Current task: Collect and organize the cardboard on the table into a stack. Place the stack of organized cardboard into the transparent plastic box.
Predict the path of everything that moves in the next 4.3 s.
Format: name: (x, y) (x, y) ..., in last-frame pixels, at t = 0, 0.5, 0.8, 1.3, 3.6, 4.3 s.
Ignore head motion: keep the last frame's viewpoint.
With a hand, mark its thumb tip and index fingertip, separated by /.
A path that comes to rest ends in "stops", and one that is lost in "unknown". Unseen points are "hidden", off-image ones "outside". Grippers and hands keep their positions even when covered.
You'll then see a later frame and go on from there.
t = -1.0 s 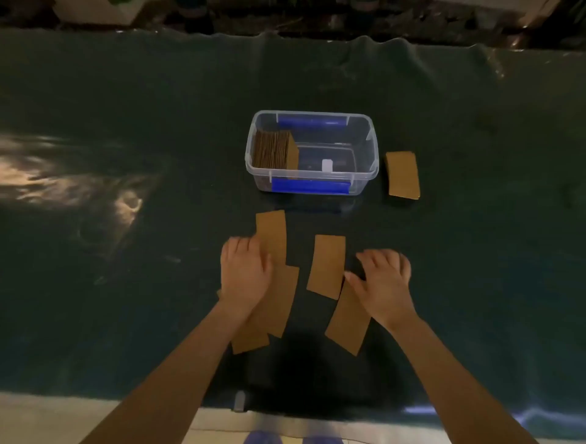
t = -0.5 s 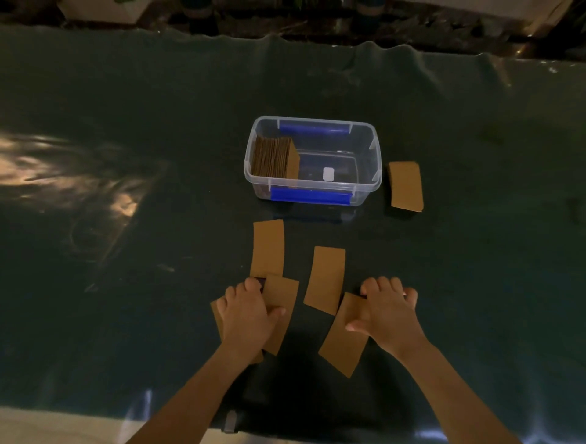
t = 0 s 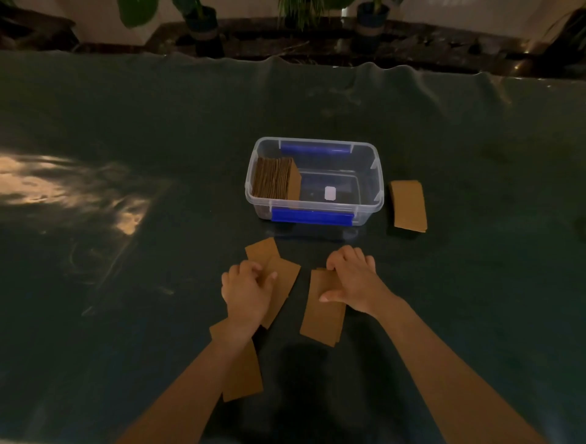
stack of brown cardboard pieces: (408, 206) (408, 206) (408, 206) (408, 206) (422, 205) (410, 248)
brown cardboard piece: (278, 289) (271, 292) (254, 304) hidden hidden hidden
brown cardboard piece: (241, 364) (236, 348) (258, 277) hidden hidden hidden
brown cardboard piece: (323, 309) (322, 307) (302, 294) (268, 278) hidden hidden
left hand: (273, 268)/(259, 267) (242, 329)/(228, 313) (270, 267)/(266, 249) (281, 296)/(240, 279) (411, 225)/(392, 219) (374, 248)/(361, 215)
right hand: (318, 298)/(324, 267) (317, 296)/(321, 267) (292, 285)/(293, 268) (261, 269)/(254, 246) (416, 194)/(408, 182) (415, 255)/(417, 234)

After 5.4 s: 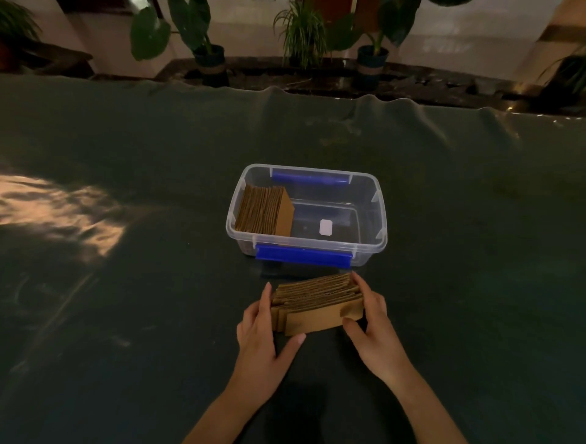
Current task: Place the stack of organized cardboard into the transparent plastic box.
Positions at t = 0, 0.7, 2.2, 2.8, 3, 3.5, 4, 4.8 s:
stack of brown cardboard pieces: (317, 304) (318, 309) (326, 314) (348, 186) (345, 195) (351, 206) (359, 213) (361, 215)
left hand: (306, 333)/(268, 284) (292, 327)/(269, 290) (299, 340)/(297, 315) (351, 214)/(338, 186) (347, 227)/(335, 200) (358, 238)/(342, 216) (371, 244)/(352, 224) (373, 243)/(360, 236)
right hand: (339, 320)/(351, 270) (341, 325)/(349, 277) (352, 321)/(352, 303) (357, 186)/(350, 177) (349, 191)/(344, 187) (349, 198)/(346, 193) (362, 191)/(344, 188) (378, 197)/(369, 195)

